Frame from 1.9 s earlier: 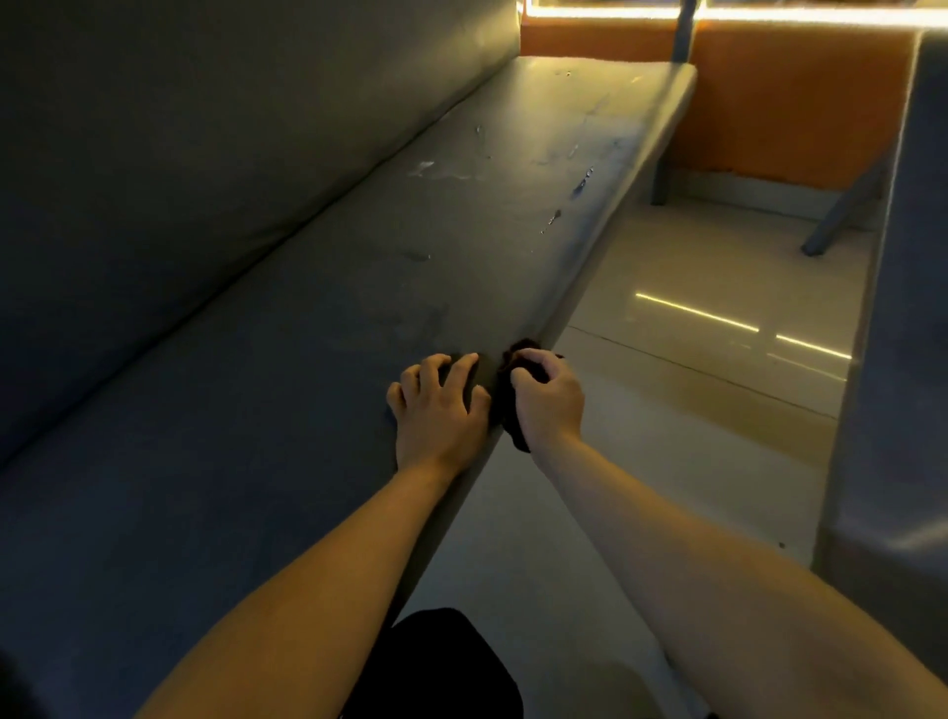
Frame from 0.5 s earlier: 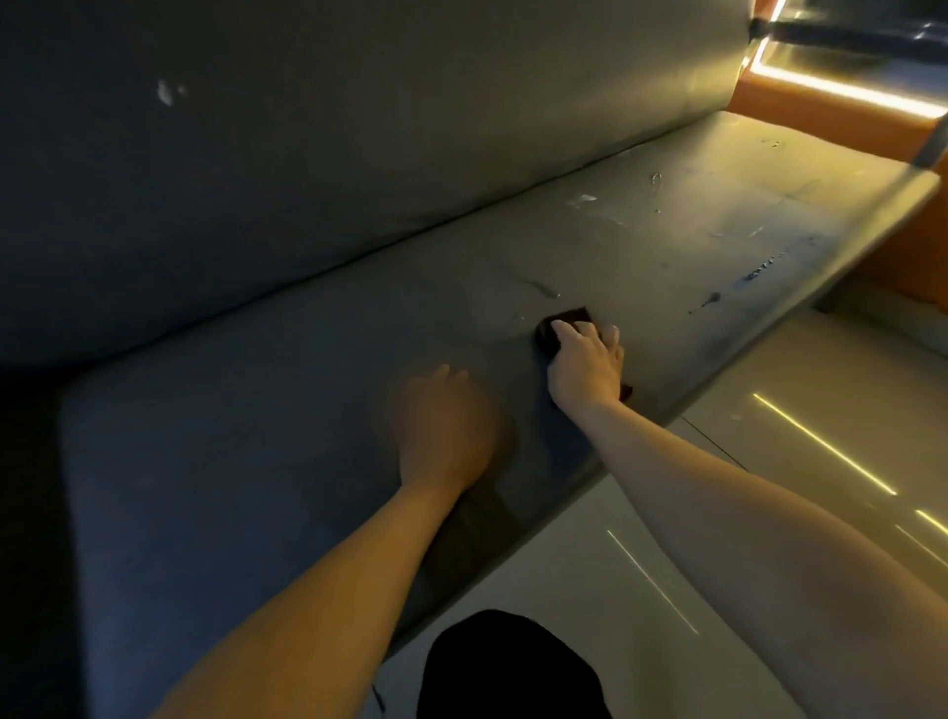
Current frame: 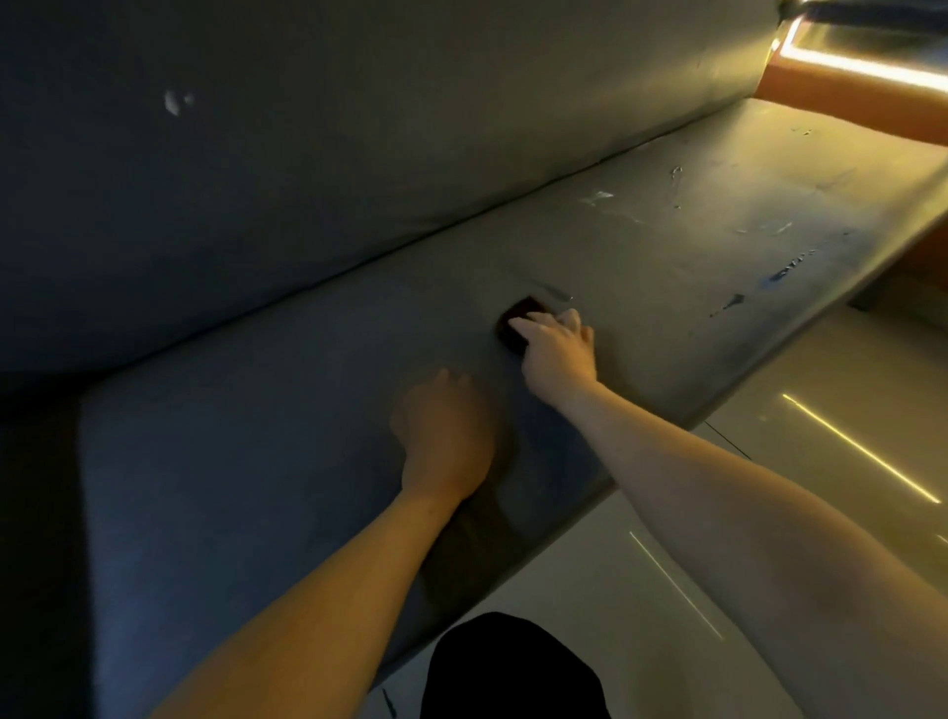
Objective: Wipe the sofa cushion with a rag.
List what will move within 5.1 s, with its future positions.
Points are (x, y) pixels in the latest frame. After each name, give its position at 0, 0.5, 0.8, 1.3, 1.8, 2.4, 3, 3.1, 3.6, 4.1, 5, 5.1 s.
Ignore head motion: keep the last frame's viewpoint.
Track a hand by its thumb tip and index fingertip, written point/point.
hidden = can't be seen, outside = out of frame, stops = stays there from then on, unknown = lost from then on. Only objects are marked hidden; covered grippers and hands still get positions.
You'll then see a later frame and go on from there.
dark rag: (524, 325) (510, 369) (616, 379) (588, 434) (609, 449) (655, 456) (662, 457) (639, 481) (647, 416) (550, 414) (490, 386) (493, 388)
left hand: (478, 411)/(463, 376) (483, 412)/(483, 390) (557, 474)/(544, 416) (555, 475)/(539, 419) (591, 468)/(579, 417) (615, 475)/(601, 423) (613, 474)/(602, 420) (612, 476)/(601, 422) (602, 443)/(593, 392) (538, 371)/(537, 366) (467, 345)/(454, 340) (473, 352)/(465, 334)
right hand: (537, 347)/(516, 313) (515, 395)/(490, 364) (636, 416)/(607, 371) (623, 453)/(593, 409) (636, 476)/(623, 439) (639, 461)/(634, 448) (671, 450)/(666, 426) (645, 469)/(633, 454) (652, 402)/(658, 383) (595, 361)/(613, 348) (479, 379)/(498, 343) (495, 381)/(492, 355)

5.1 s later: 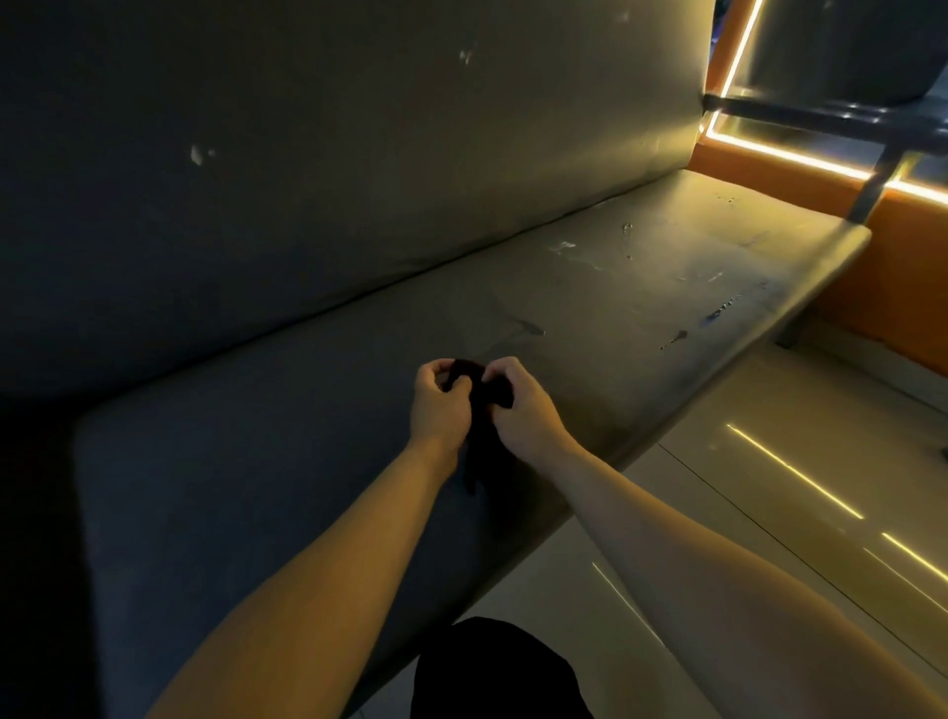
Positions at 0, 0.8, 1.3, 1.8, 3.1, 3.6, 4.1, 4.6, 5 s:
dark rag: (480, 406) (535, 331) (459, 353) (515, 328) (441, 325) (417, 333) (438, 301) (407, 308) (424, 288)
left hand: (462, 375)/(454, 360) (488, 389)/(470, 358) (488, 390)/(459, 359) (485, 391)/(456, 361) (443, 376)/(406, 350) (425, 372)/(415, 355) (398, 367)/(371, 339) stops
right hand: (482, 400)/(480, 377) (550, 345)/(548, 308) (469, 363)/(455, 349) (516, 341)/(512, 323) (460, 336)/(439, 312) (426, 334)/(411, 317) (446, 314)/(444, 289) (427, 318)/(409, 297) (421, 303)/(421, 281)

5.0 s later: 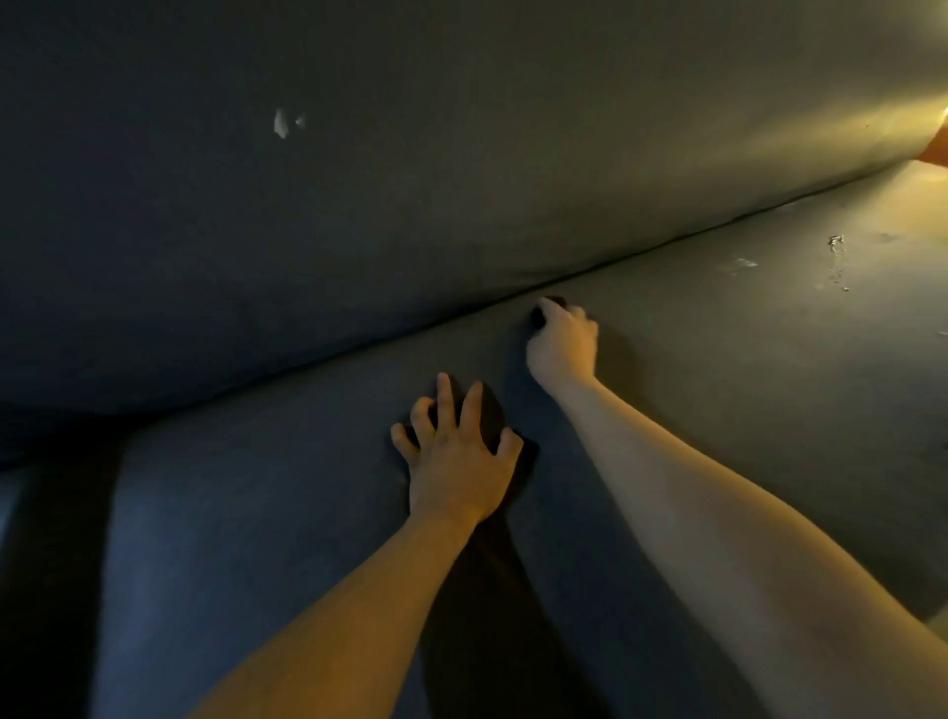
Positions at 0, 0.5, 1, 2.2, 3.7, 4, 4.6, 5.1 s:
dark rag: (548, 313) (517, 330) (683, 424) (710, 582) (910, 633) outside (904, 648) (868, 647)
left hand: (509, 425)/(476, 378) (505, 425)/(474, 377) (541, 486)/(515, 427) (671, 615)/(645, 539) (876, 669)/(844, 582) (886, 663)/(860, 575) (888, 667)/(860, 572) (874, 660)/(852, 569)
right hand: (544, 334)/(545, 302) (537, 355)/(517, 312) (695, 464)/(693, 400) (752, 610)/(706, 540) (921, 665)/(934, 623) outside (925, 655)/(940, 632) (876, 652)/(879, 618)

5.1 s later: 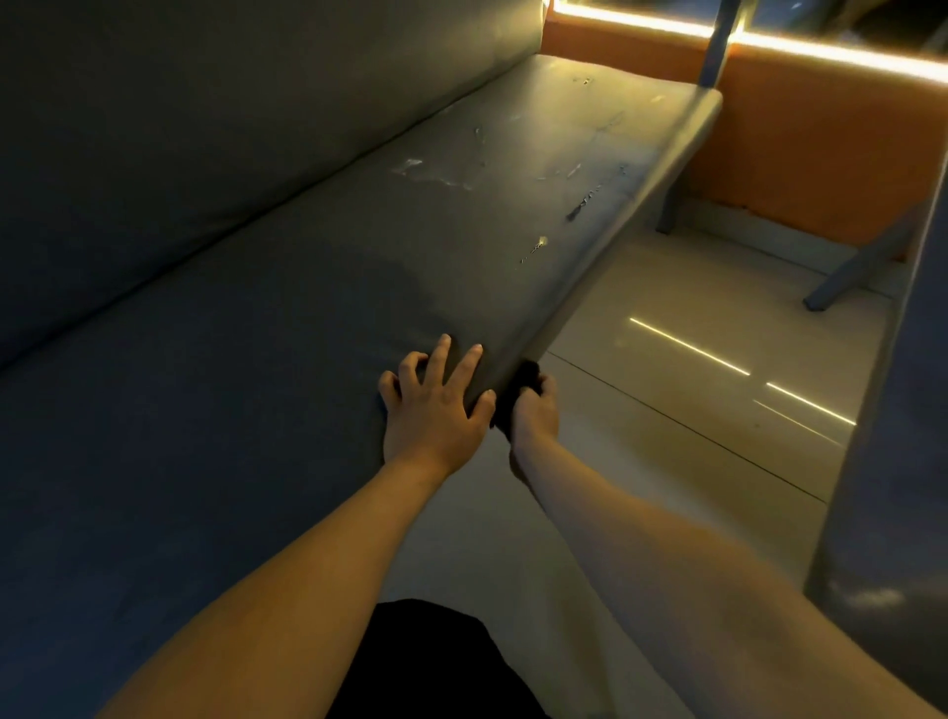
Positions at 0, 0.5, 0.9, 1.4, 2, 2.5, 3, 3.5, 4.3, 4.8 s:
dark rag: (517, 393) (488, 338) (474, 318) (449, 318) (493, 315) (343, 376) (27, 488) outside (86, 471) hidden
left hand: (486, 390)/(472, 344) (467, 373)/(468, 350) (454, 356)/(427, 317) (451, 354)/(419, 314) (466, 363)/(441, 317) (321, 356)/(313, 325) outside outside outside/(26, 400) unknown
right hand: (522, 393)/(517, 372) (485, 334)/(487, 319) (490, 325)/(473, 296) (459, 312)/(451, 294) (501, 326)/(498, 296) (322, 354)/(314, 343) (11, 432)/(24, 445) outside (86, 400)/(86, 387) unknown

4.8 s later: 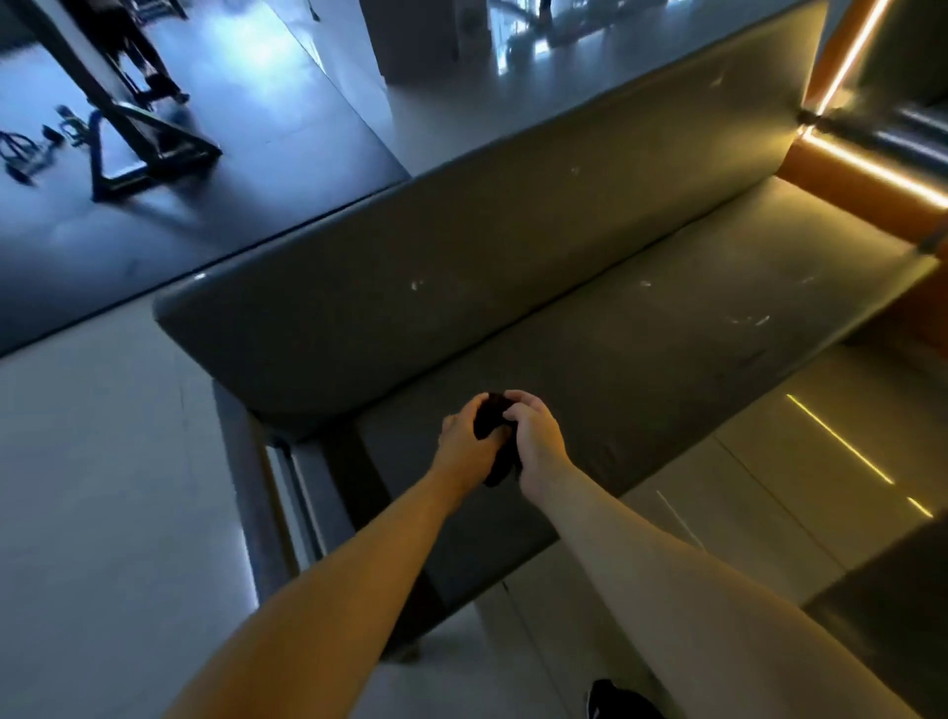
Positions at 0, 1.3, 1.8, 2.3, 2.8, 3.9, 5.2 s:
dark rag: (496, 433) (166, 344) (198, 308) (181, 309) (192, 317) (196, 309) (233, 356)
left hand: (507, 422)/(490, 393) (162, 332)/(188, 309) (200, 299)/(215, 267) (173, 306)/(193, 274) (163, 305)/(182, 275) (161, 330)/(155, 290) (208, 384)/(204, 357)
right hand: (511, 416)/(503, 398) (168, 329)/(184, 309) (209, 300)/(225, 289) (192, 298)/(206, 288) (189, 316)/(206, 306) (191, 323)/(207, 305) (218, 369)/(246, 353)

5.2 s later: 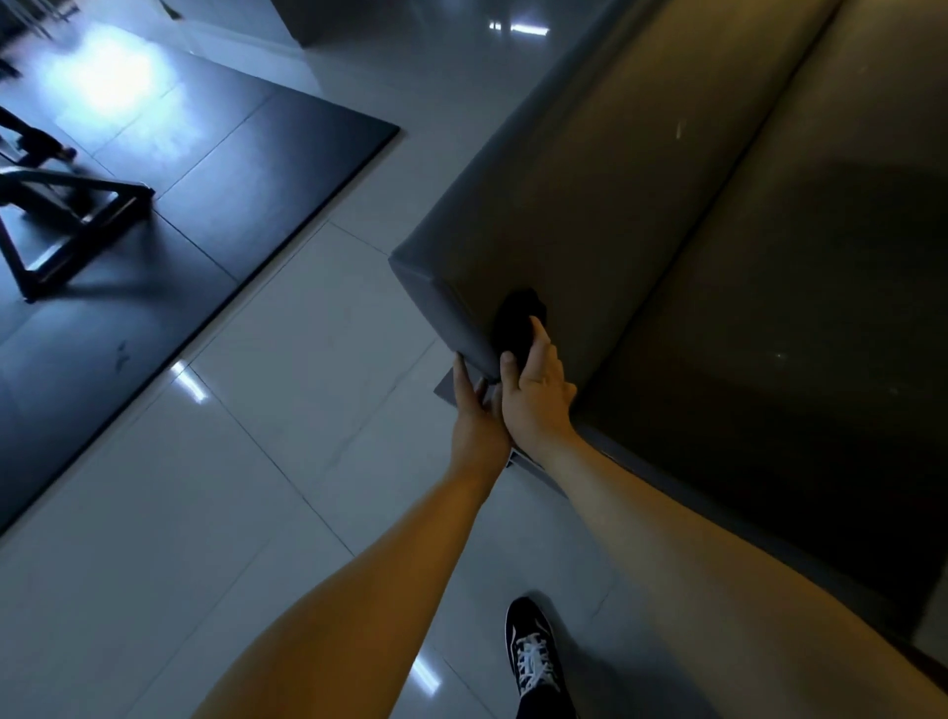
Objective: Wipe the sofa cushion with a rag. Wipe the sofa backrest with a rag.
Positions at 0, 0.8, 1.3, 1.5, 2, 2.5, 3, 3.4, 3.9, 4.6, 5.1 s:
dark rag: (517, 326) (505, 303) (531, 407) (560, 409) (873, 459) outside outside outside hidden hidden hidden
left hand: (505, 382)/(459, 351) (477, 380)/(470, 365) (505, 398)/(487, 379) (531, 410)/(527, 398) (843, 407)/(831, 411) outside outside unknown
right hand: (510, 352)/(529, 316) (482, 329)/(511, 271) (537, 429)/(542, 413) (547, 406)/(543, 401) outside/(900, 395) outside outside unknown

